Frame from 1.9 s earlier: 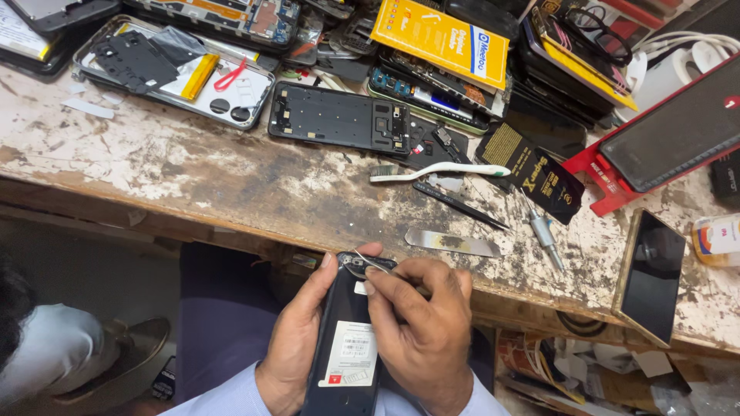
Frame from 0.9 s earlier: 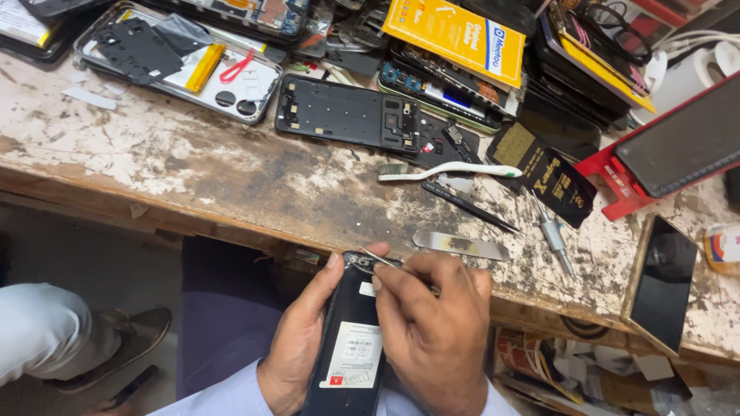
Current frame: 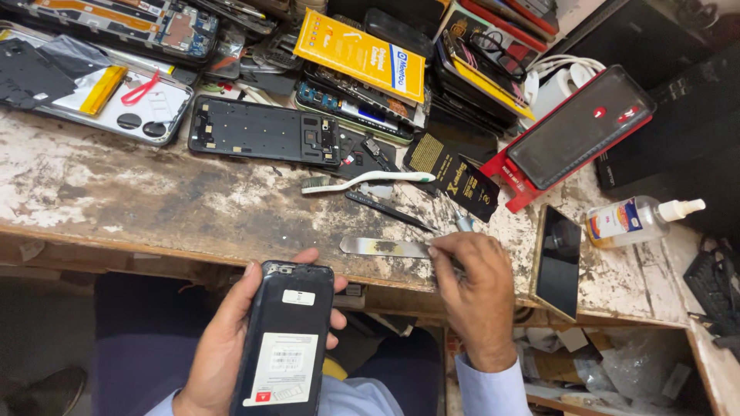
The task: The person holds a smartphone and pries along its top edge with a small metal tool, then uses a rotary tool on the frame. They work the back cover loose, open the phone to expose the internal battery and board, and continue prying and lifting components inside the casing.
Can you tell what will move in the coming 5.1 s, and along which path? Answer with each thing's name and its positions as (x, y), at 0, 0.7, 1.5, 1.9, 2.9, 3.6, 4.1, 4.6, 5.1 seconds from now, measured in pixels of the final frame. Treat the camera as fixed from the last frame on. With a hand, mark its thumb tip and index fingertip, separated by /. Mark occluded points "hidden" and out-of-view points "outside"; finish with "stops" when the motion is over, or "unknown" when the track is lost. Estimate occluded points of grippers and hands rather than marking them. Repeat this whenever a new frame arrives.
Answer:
black smartphone body: (284, 349) (290, 349) (290, 352) (288, 353) (292, 361) (291, 360) (291, 358) (278, 351) (268, 358)
black phone back cover with white labels: (286, 351) (291, 352) (292, 354) (290, 355) (295, 363) (295, 362) (296, 359) (281, 353) (270, 361)
curved metal tweezers: (445, 240) (425, 243) stops
slim silver rotary screwdriver: (461, 220) (473, 234) (434, 260) (328, 291) (281, 279) (283, 283) (302, 281) (446, 241) (475, 235)
left hand: (250, 265)/(318, 255) (259, 266)/(331, 260) (276, 271)/(333, 256) (269, 268)/(335, 257) (280, 270)/(339, 270) (283, 266)/(340, 273) (284, 264)/(342, 268) (261, 262)/(326, 251) (244, 266)/(316, 261)
right hand: (438, 250)/(441, 241) (460, 235)/(467, 229) (443, 258)/(454, 239) (358, 301)/(363, 280) (325, 314)/(325, 291) (325, 300)/(313, 269) (342, 306)/(331, 283) (441, 245)/(453, 232) (463, 235)/(476, 230)

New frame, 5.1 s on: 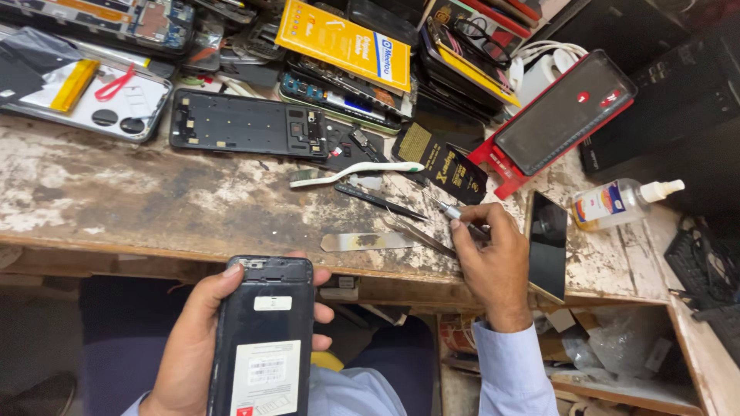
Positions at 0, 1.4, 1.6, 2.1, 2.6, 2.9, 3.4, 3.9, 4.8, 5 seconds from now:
black smartphone body: (264, 352) (279, 346) (279, 349) (277, 360) (282, 362) (286, 366) (288, 363) (287, 357) (289, 362) (290, 364)
black phone back cover with white labels: (266, 355) (281, 347) (282, 351) (280, 361) (284, 364) (289, 368) (290, 365) (290, 360) (292, 365) (293, 366)
slim silver rotary screwdriver: (465, 222) (444, 217) stops
flat metal pry blade: (368, 240) (315, 246) (312, 253) (314, 259) (323, 263) (328, 270) (324, 269) (324, 266) (329, 275) (333, 278)
left hand: (235, 262)/(308, 254) (291, 299)/(327, 270) (296, 300)/(326, 289) (304, 312)/(336, 305) (310, 315)/(342, 307) (315, 323)/(348, 320) (315, 320)/(347, 312) (318, 320)/(350, 313) (322, 330)/(354, 323) (321, 332)/(356, 321)
right hand: (452, 222)/(465, 217) (328, 247)/(323, 234) (319, 255)/(316, 242) (322, 266)/(320, 258) (332, 262)/(336, 259) (326, 280)/(330, 277) (324, 273)/(328, 271) (323, 267)/(325, 267) (324, 269)/(331, 263) (321, 272)/(327, 276)

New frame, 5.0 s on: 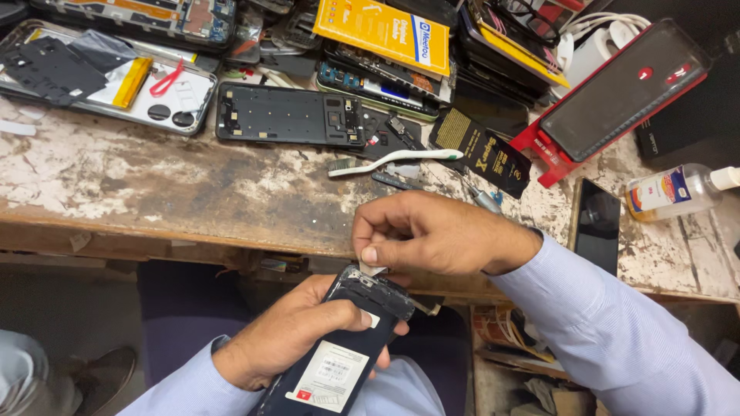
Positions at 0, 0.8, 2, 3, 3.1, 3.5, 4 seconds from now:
black smartphone body: (332, 349) (331, 347) (323, 335) (325, 335) stops
black phone back cover with white labels: (334, 351) (334, 349) (327, 336) (335, 339) stops
flat metal pry blade: (372, 267) (385, 260) (382, 210) stops
left hand: (361, 319)/(395, 309) (367, 294)/(394, 288) (349, 285)/(383, 258) (362, 298)/(396, 260) (364, 299)/(399, 261) stops
right hand: (362, 260)/(367, 264) (419, 265)/(400, 256) (380, 295)/(391, 263) (391, 300)/(412, 272) (395, 298)/(416, 271) (401, 297)/(420, 270) (402, 292)/(423, 267)

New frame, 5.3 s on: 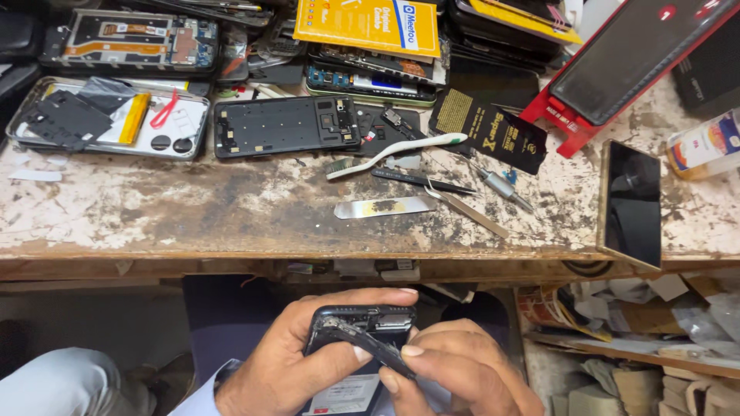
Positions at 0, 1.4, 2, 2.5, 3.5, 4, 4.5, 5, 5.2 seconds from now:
black smartphone body: (349, 364) (353, 359) (348, 354) (346, 356) (339, 355) (373, 307) (356, 282) (323, 361) (324, 359)
black phone back cover with white labels: (361, 364) (377, 355) (359, 354) (356, 359) (349, 361) (386, 310) (367, 280) (335, 362) (335, 363)
left hand: (364, 354)/(402, 298) (381, 365)/(412, 302) (375, 344)/(407, 302) (373, 342)/(407, 304) (370, 344)/(400, 327) (378, 328)/(404, 285) (372, 302)/(397, 270) (350, 362)/(384, 314) (348, 369)/(384, 320)
right hand: (383, 357)/(417, 344) (396, 347)/(402, 316) (408, 298)/(413, 289) (394, 328)/(378, 293) (381, 328)/(389, 294) (420, 304)/(397, 270) (407, 275)/(399, 254) (364, 350)/(387, 307) (353, 366)/(385, 324)

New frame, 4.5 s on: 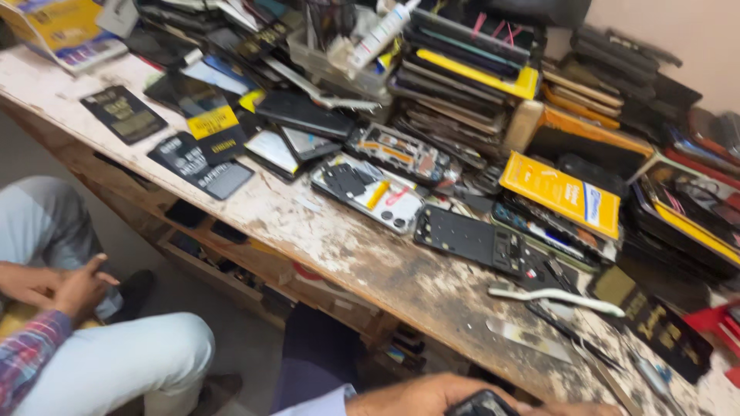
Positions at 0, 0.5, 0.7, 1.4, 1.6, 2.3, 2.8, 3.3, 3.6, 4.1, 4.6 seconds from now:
black smartphone body: (480, 406) outside outside outside outside (438, 407) (451, 348) (463, 337) (482, 334) (543, 351) (524, 349)
black phone back cover with white labels: (486, 410) outside outside outside outside (439, 410) (453, 349) (465, 339) (485, 336) (547, 352) (540, 357)
left hand: outside outside outside outside outside (437, 367)/(469, 341) (422, 289)/(462, 293) (397, 278)/(454, 255) (410, 281)/(458, 250) (439, 294)/(479, 262) (536, 370)/(538, 311)
right hand: outside/(525, 402) outside outside outside outside outside/(522, 412) (475, 413)/(472, 362) (467, 414)/(488, 342) (479, 400)/(508, 326) (529, 412)/(562, 343) outside/(557, 352)

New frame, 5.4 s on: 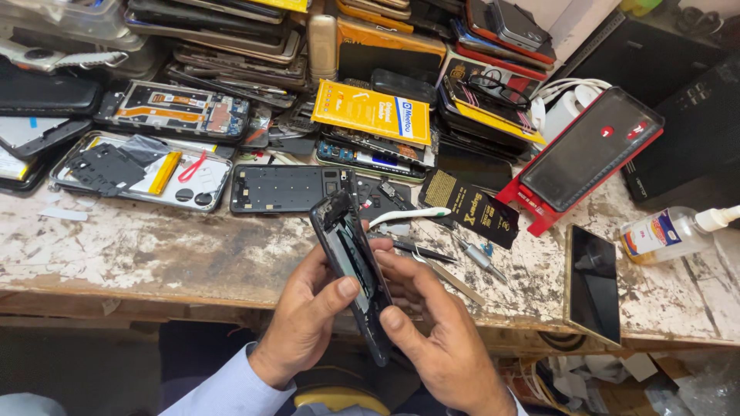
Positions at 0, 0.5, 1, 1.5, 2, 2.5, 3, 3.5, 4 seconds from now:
black smartphone body: (349, 277) (337, 277) (330, 272) (322, 270) (320, 269) (321, 274) (310, 269) (317, 262) (308, 269)
black phone back cover with white labels: (369, 268) (367, 271) (350, 294) (377, 287) (391, 272) (391, 266) (362, 264) (365, 259) (368, 254)
left hand: (349, 282)/(366, 233) (304, 260)/(358, 232) (284, 252)/(368, 237) (260, 251)/(352, 229) (256, 248)/(351, 231) (276, 249)/(346, 225) (349, 284)/(319, 228) (360, 284)/(319, 220) (347, 278)/(318, 225)
right hand: (385, 314)/(383, 260) (368, 323)/(375, 264) (327, 346)/(369, 276) (374, 325)/(379, 272) (424, 276)/(389, 260) (431, 261)/(399, 247) (398, 299)/(392, 267) (401, 295)/(393, 267) (408, 280)/(396, 266)

